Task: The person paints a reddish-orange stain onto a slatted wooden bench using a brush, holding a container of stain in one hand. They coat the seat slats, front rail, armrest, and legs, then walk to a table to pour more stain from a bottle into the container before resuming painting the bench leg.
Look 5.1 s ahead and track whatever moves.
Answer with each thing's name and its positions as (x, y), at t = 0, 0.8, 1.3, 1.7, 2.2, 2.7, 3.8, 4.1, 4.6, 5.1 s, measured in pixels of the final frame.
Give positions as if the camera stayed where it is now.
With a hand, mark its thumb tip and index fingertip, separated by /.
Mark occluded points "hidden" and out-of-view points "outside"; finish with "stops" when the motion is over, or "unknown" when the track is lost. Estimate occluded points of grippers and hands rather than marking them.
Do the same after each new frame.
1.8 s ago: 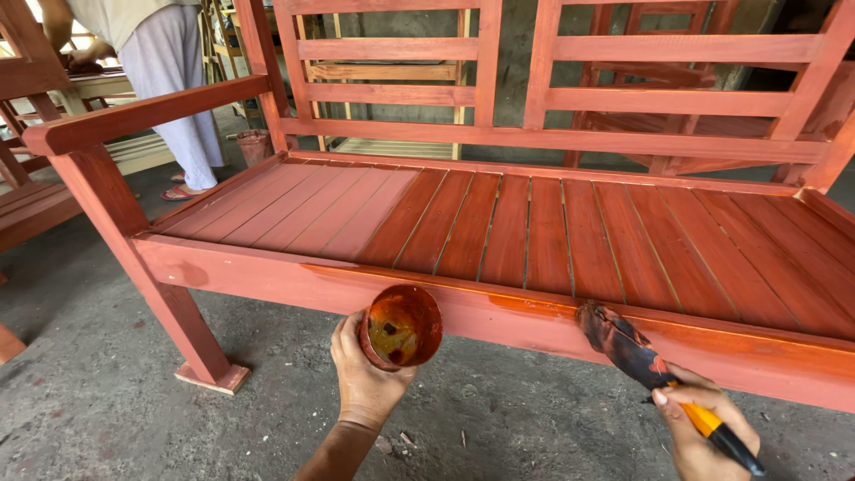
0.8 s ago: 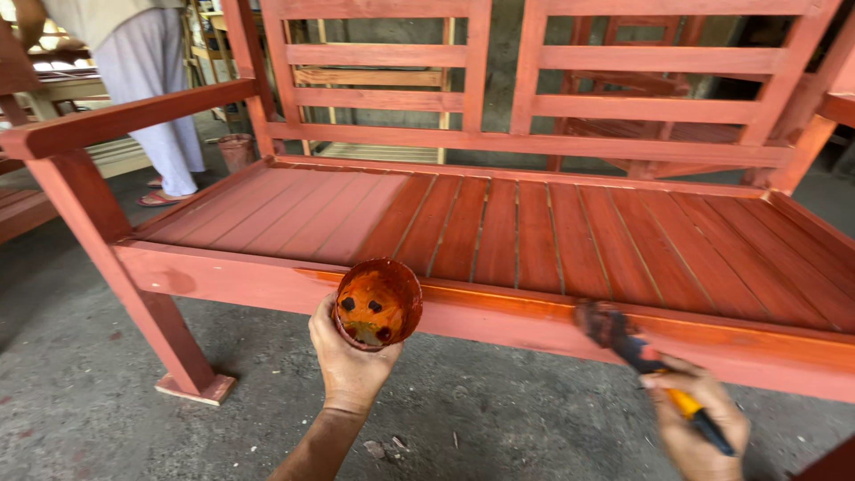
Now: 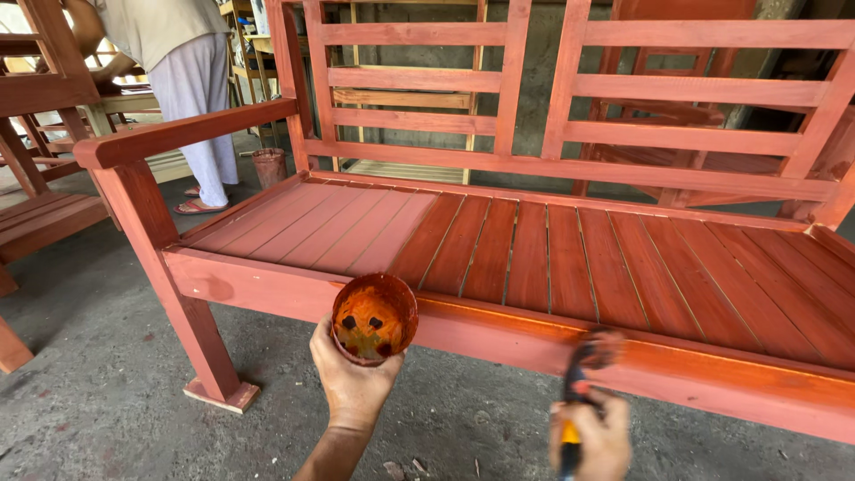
red-stained plastic cup: (374, 318) (418, 306) (538, 320) (539, 400) (562, 421) (509, 416) (586, 429) (646, 432) (650, 435) (627, 420)
paintbrush with yellow and black handle: (577, 401) (558, 397) outside (790, 438) (594, 477) (568, 450) outside outside outside outside
left hand: (401, 350)/(331, 315) (450, 330)/(381, 293) (570, 356)/(497, 298) (558, 433)/(497, 353) (568, 452)/(540, 373) (501, 452)/(473, 372) (590, 461)/(548, 372) (652, 466)/(602, 369) (658, 468)/(608, 368) (644, 463)/(587, 362)
right hand: (570, 408)/(585, 398) (554, 415)/(555, 407) outside (786, 432)/(799, 438) outside (586, 474)/(583, 465) outside outside outside outside

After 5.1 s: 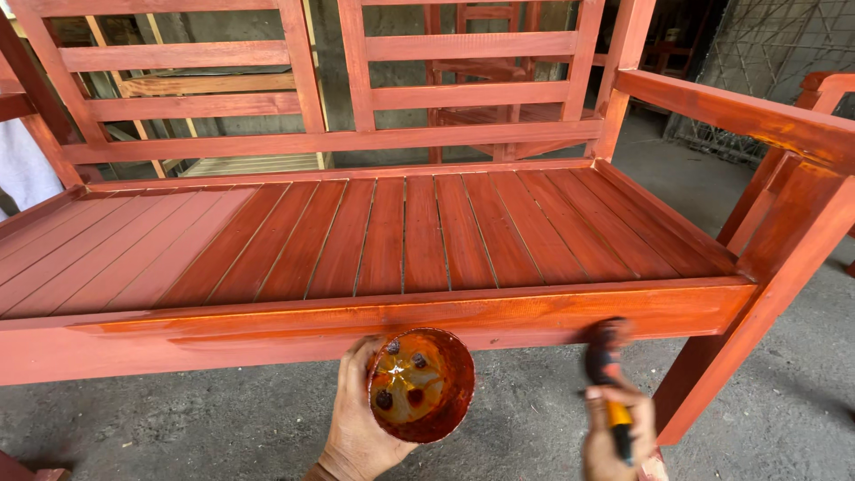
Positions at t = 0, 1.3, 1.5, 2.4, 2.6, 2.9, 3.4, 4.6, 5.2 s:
red-stained plastic cup: (421, 385) (387, 361) (367, 353) (390, 344) (371, 341) (345, 346) (351, 342) (189, 365) outside
paintbrush with yellow and black handle: (612, 390) (554, 394) (479, 408) (775, 370) (752, 331) (538, 359) (808, 311) (371, 269) (80, 334)
left hand: (441, 420)/(378, 338) (412, 395)/(341, 322) (396, 390)/(321, 319) (419, 380)/(347, 307) (402, 380)/(331, 309) (364, 387)/(322, 323) (300, 329)/(334, 310) (242, 388)/(147, 350) (73, 428)/outside
right hand: (588, 389)/(601, 393) (534, 401)/(548, 402) (463, 420)/(472, 418) (756, 355)/(768, 361) (730, 332)/(747, 346) (520, 374)/(529, 371) (790, 302)/(788, 311) (362, 269)/(361, 264) (77, 337)/(80, 334)

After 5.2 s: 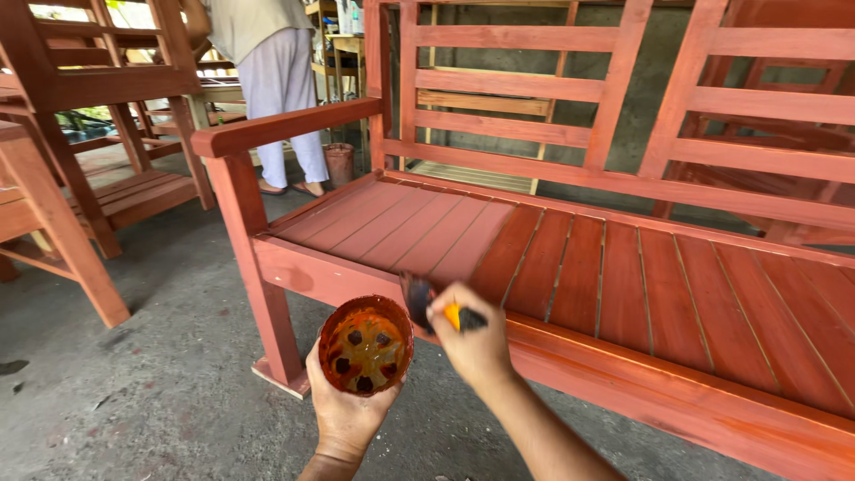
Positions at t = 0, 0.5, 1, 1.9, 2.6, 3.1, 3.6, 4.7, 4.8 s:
red-stained plastic cup: (366, 346) (459, 340) (488, 351) (362, 335) (519, 374) (625, 470) (586, 459) (401, 324) (413, 322)
paintbrush with yellow and black handle: (440, 309) (716, 461) outside (431, 361) outside outside outside (464, 366) (508, 376)
left hand: (402, 377)/(331, 332) (490, 379)/(426, 323) (521, 392)/(457, 333) (405, 365)/(341, 331) (550, 424)/(488, 348) outside/(594, 400) outside/(558, 404) (418, 358)/(358, 314) (428, 357)/(369, 312)
right hand: (435, 310)/(441, 309) (716, 461)/(719, 454) outside/(829, 479) (428, 385)/(430, 379) outside outside outside (465, 376)/(466, 373) (510, 395)/(514, 386)

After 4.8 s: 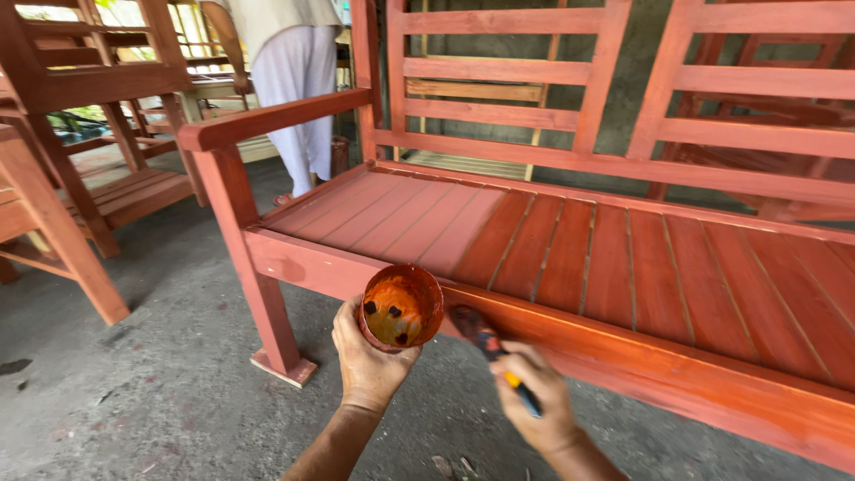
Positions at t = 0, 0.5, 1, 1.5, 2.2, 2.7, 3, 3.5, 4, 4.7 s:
red-stained plastic cup: (402, 307) (465, 300) (394, 303) (391, 291) (486, 298) (428, 298) (386, 291) (423, 288) (458, 283) (479, 285)
paintbrush with yellow and black handle: (497, 357) outside (527, 397) (535, 391) outside (590, 419) (480, 389) (603, 423) (649, 428) (656, 439)
left hand: (418, 341)/(359, 298) (490, 338)/(426, 290) (419, 337)/(352, 297) (417, 326)/(348, 288) (513, 336)/(445, 286) (456, 333)/(388, 289) (415, 325)/(344, 287) (450, 322)/(379, 283) (488, 320)/(416, 272) (508, 325)/(435, 274)
right hand: (499, 375)/(502, 366) outside (515, 408)/(517, 404) (537, 410)/(537, 403) outside (573, 430)/(577, 425) (470, 404)/(470, 407) (625, 457)/(606, 451) (666, 456)/(640, 437) (682, 468)/(668, 457)

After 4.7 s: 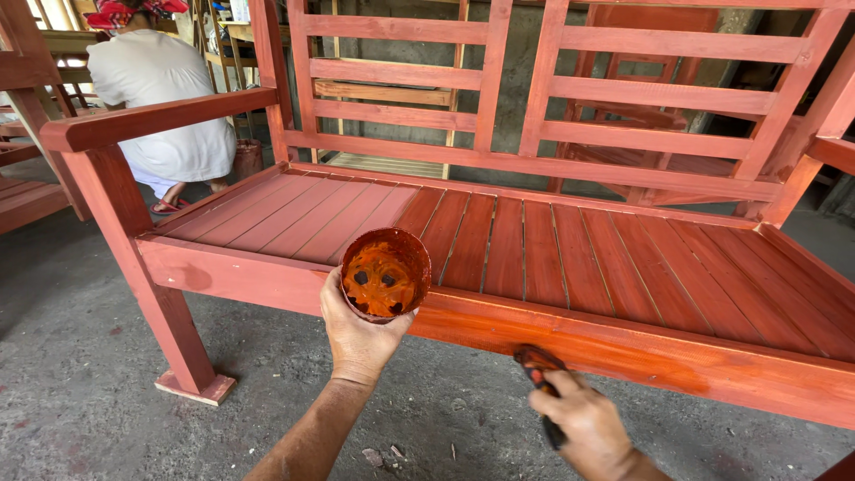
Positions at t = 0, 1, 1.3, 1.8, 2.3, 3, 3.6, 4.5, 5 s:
red-stained plastic cup: (386, 274) (388, 273) (391, 274) (404, 275) (403, 272) (301, 276) (530, 261) (588, 274) (628, 282)
paintbrush with yellow and black handle: (544, 391) (560, 398) (545, 394) (551, 402) (629, 412) (360, 355) (747, 418) (707, 414) (847, 448)
left hand: (415, 308)/(344, 267) (416, 306)/(348, 263) (416, 308)/(346, 265) (432, 307)/(365, 264) (432, 305)/(363, 262) (334, 307)/(252, 271) (559, 296)/(488, 242) (614, 315)/(546, 253) (655, 324)/(582, 258)
right hand: (564, 412)/(552, 404) (564, 414)/(543, 404) (562, 412)/(549, 407) (558, 416)/(549, 413) (637, 434)/(617, 414) (357, 361)/(360, 361) (750, 423)/(762, 428) (704, 433)/(708, 431) (827, 439)/(845, 455)

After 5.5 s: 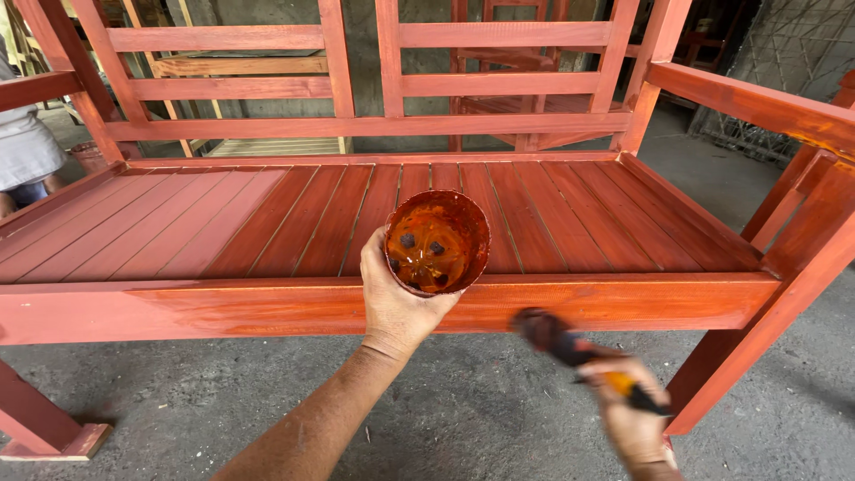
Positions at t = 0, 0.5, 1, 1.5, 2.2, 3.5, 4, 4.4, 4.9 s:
red-stained plastic cup: (437, 243) (450, 247) (442, 236) (345, 238) (205, 232) (378, 228) (371, 229) (366, 228) (250, 226)
paintbrush with yellow and black handle: (592, 362) (789, 371) (763, 351) (505, 369) (331, 353) (659, 357) (605, 364) (804, 267) (447, 249)
left hand: (466, 284)/(392, 227) (479, 284)/(405, 230) (475, 274)/(399, 221) (383, 271)/(299, 225) (260, 267)/(151, 225) (416, 270)/(329, 218) (411, 270)/(323, 219) (407, 264)/(320, 214) (296, 261)/(193, 221)
right hand: (583, 377)/(587, 375) (767, 362)/(779, 369) (745, 345)/(762, 356) (487, 369)/(498, 375) (328, 370)/(324, 363) (654, 349)/(663, 367) (598, 370)/(604, 370) (756, 293)/(761, 291) (438, 255)/(441, 249)

